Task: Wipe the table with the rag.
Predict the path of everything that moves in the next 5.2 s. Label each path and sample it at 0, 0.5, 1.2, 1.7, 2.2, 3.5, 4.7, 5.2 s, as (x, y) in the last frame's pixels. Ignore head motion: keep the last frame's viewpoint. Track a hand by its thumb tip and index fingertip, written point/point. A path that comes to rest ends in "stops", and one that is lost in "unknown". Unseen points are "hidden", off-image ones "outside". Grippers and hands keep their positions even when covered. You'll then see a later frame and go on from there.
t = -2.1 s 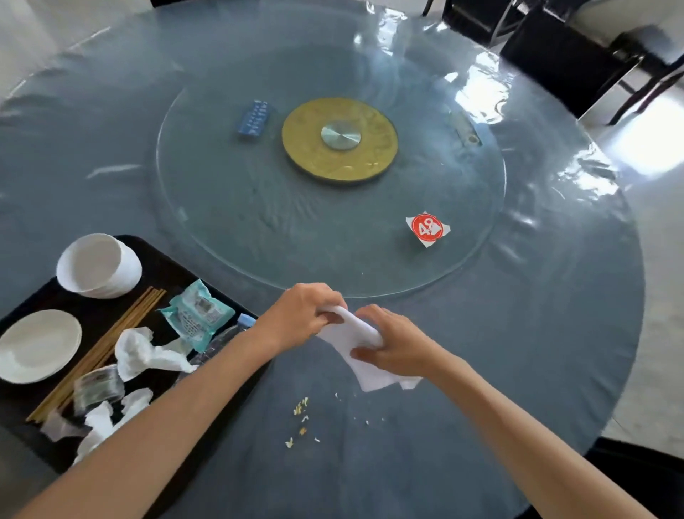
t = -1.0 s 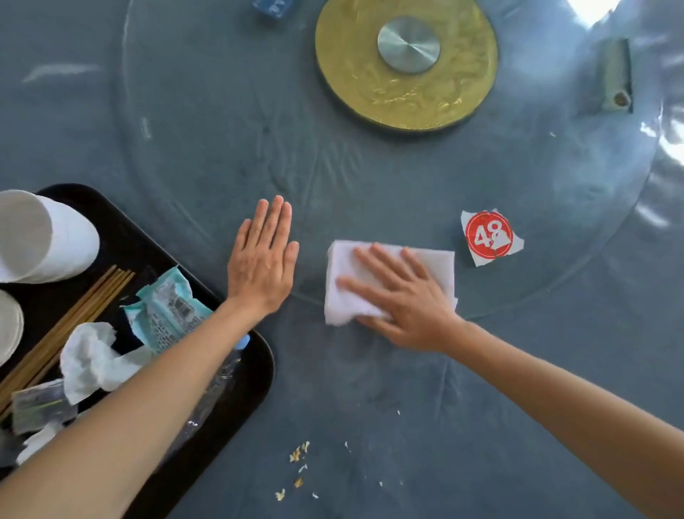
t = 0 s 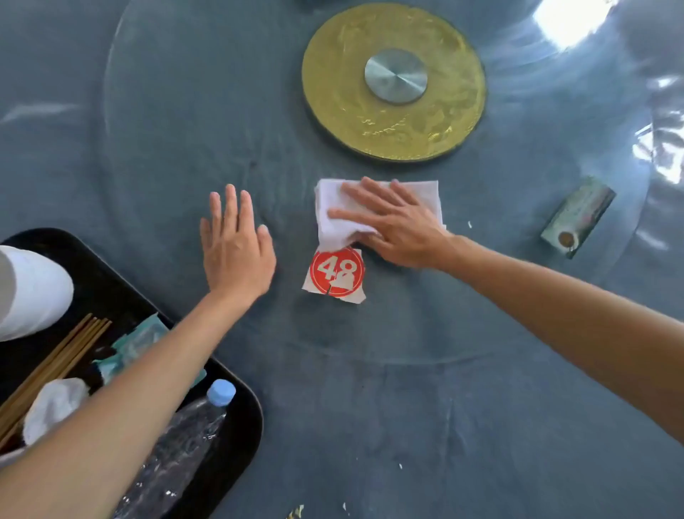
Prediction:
white folded rag: (378, 212) (384, 333) (369, 320) (385, 312) (432, 151) (467, 184) (484, 169) (462, 216)
glass turntable with yellow hub: (391, 91) (390, 94) (392, 96) (393, 96) (405, 101) (397, 95) (401, 100) (399, 94)
left hand: (258, 227)/(242, 195) (264, 219)/(259, 184) (259, 214)/(246, 181) (305, 243)/(296, 206) (344, 252)/(329, 215) (274, 221)/(264, 186) (310, 262)/(295, 227) (264, 236)/(254, 200)
right hand: (357, 227)/(334, 206) (369, 365)/(337, 337) (363, 349)/(328, 332) (367, 342)/(338, 317) (406, 153)/(399, 127) (441, 184)/(437, 158) (461, 171)/(464, 142) (442, 231)/(427, 202)

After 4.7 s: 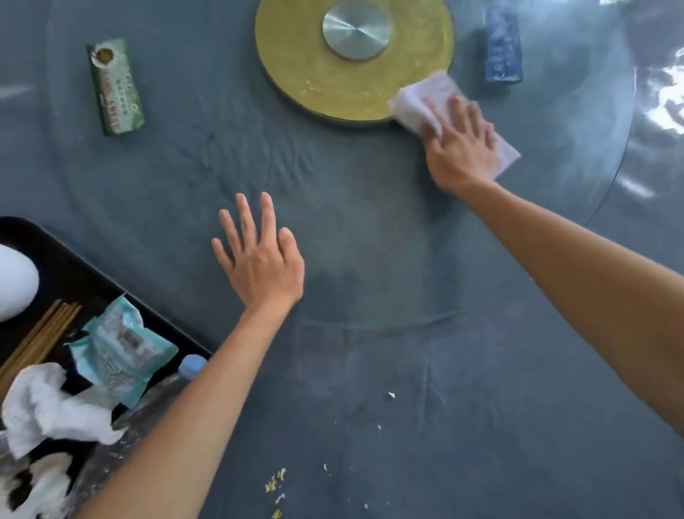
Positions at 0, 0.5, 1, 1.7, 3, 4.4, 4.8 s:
white folded rag: (451, 123) (428, 175) (385, 265) (384, 307) (304, 434) (387, 511) (439, 482)
glass turntable with yellow hub: (353, 51) (353, 47) (354, 45) (357, 50) (359, 80) stops
left hand: (275, 234)/(258, 199) (226, 210)/(214, 174) (262, 206)/(258, 169) (310, 263)/(305, 225) (229, 506)/(252, 464) outside outside
right hand: (427, 127)/(429, 95) (409, 192)/(393, 162) (401, 284)/(361, 274) (378, 337)/(348, 316) (281, 486)/(252, 469) outside outside/(474, 511)

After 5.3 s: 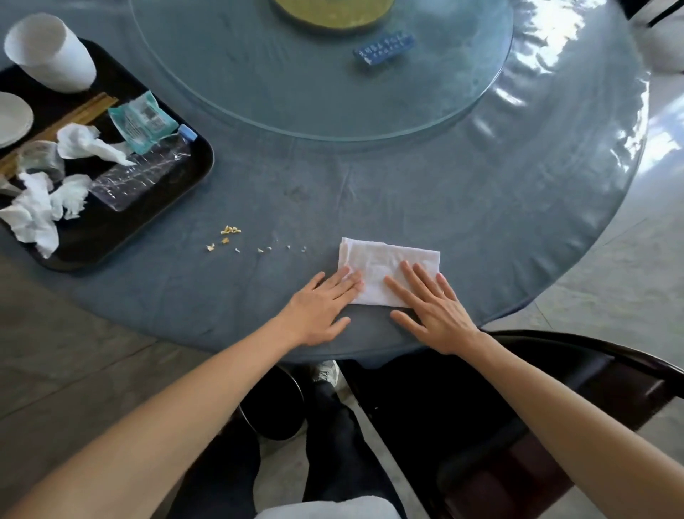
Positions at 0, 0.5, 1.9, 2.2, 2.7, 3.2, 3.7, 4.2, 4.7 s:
white folded rag: (388, 272) (391, 271) (391, 271) (391, 271) (391, 271) (391, 271) (381, 266) (365, 227) (279, 190)
small black trash bin: (275, 405) (275, 405) (260, 407) (238, 436) (161, 507) (148, 490) (204, 427) (206, 413) (195, 399)
left hand: (344, 318)/(358, 284) (256, 410)/(255, 354) (255, 440)/(242, 427) (239, 476)/(216, 461) outside outside/(112, 511) (194, 480)/(164, 464) (191, 460)/(164, 444) (186, 446)/(158, 437)
right hand: (395, 314)/(389, 279) (284, 404)/(273, 361) (292, 404)/(285, 379) (276, 428)/(266, 398) (228, 491)/(226, 442) (297, 351)/(290, 320) (371, 307)/(354, 271) (337, 237)/(334, 214) (253, 200)/(246, 183)

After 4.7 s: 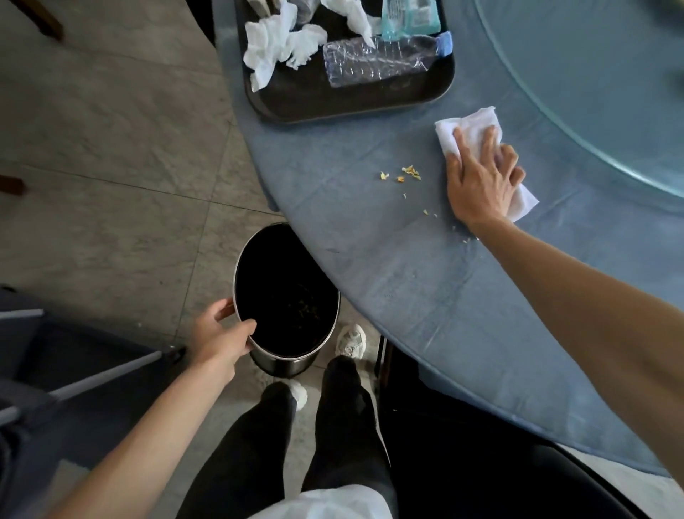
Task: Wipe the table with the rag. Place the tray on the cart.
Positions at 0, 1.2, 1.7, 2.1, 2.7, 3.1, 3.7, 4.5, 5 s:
white folded rag: (484, 163) (514, 207) (336, 283) (511, 227) (298, 291) (311, 306) (313, 304) (275, 311) (130, 360)
small black trash bin: (285, 296) (297, 295) (292, 315) (303, 309) (274, 334) (263, 320) (277, 308) (278, 321) (278, 321)
left hand: (255, 325)/(239, 300) (265, 318)/(251, 293) (273, 327)/(260, 302) (270, 335)/(255, 304) (251, 345)/(239, 324) (237, 350)/(225, 330) (261, 333)/(252, 316) (238, 324)/(242, 322) (117, 379)/(119, 354)
right hand: (457, 157)/(459, 134) (490, 186)/(495, 163) (317, 302)/(315, 270) (489, 215)/(498, 191) (279, 307)/(281, 280) (289, 321)/(291, 294) (295, 310)/(300, 297) (261, 321)/(264, 306) (105, 390)/(105, 325)

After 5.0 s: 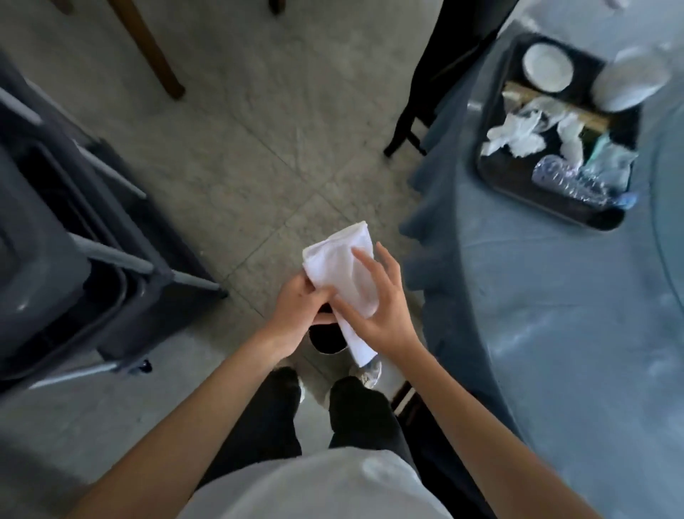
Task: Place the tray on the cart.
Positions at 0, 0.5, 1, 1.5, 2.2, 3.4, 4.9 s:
white folded rag: (344, 284) (199, 239) (21, 154) outside outside outside hidden
left hand: (334, 292)/(340, 276) (170, 250)/(183, 220) outside outside outside outside outside
right hand: (335, 295)/(356, 251) (214, 225)/(229, 211) (28, 143)/(45, 121) outside outside outside outside

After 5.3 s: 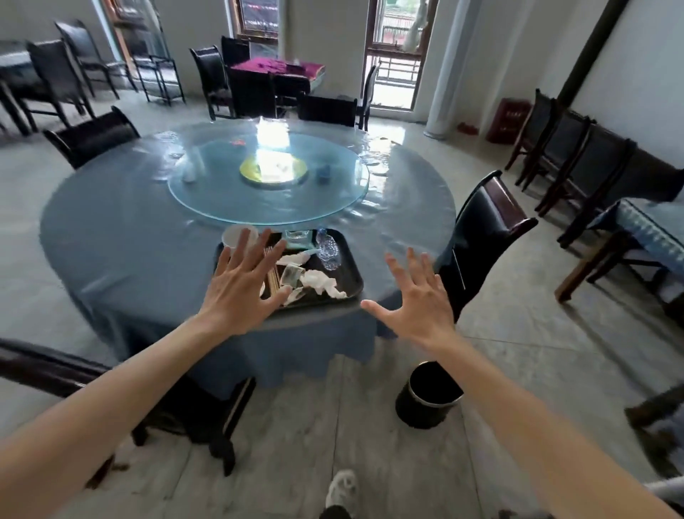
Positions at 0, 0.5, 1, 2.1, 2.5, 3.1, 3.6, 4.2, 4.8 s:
black tray with dishes and litter: (291, 270) (291, 270) (291, 270) (284, 270) (290, 266) (329, 257) (381, 284) (479, 360) outside
left hand: (289, 288)/(281, 237) (250, 257)/(237, 230) (222, 260)/(208, 255) (218, 272)/(214, 272) (223, 267)/(219, 266) (271, 241)/(270, 234) (330, 245)/(334, 237) (427, 282)/(435, 274) (631, 349)/(651, 347)
right hand: (363, 300)/(391, 249) (345, 255)/(356, 232) (341, 255)/(356, 245) (350, 260)/(351, 257) (355, 255)/(358, 253) (401, 268)/(406, 265) (461, 320)/(470, 320) (614, 472)/(639, 480) outside

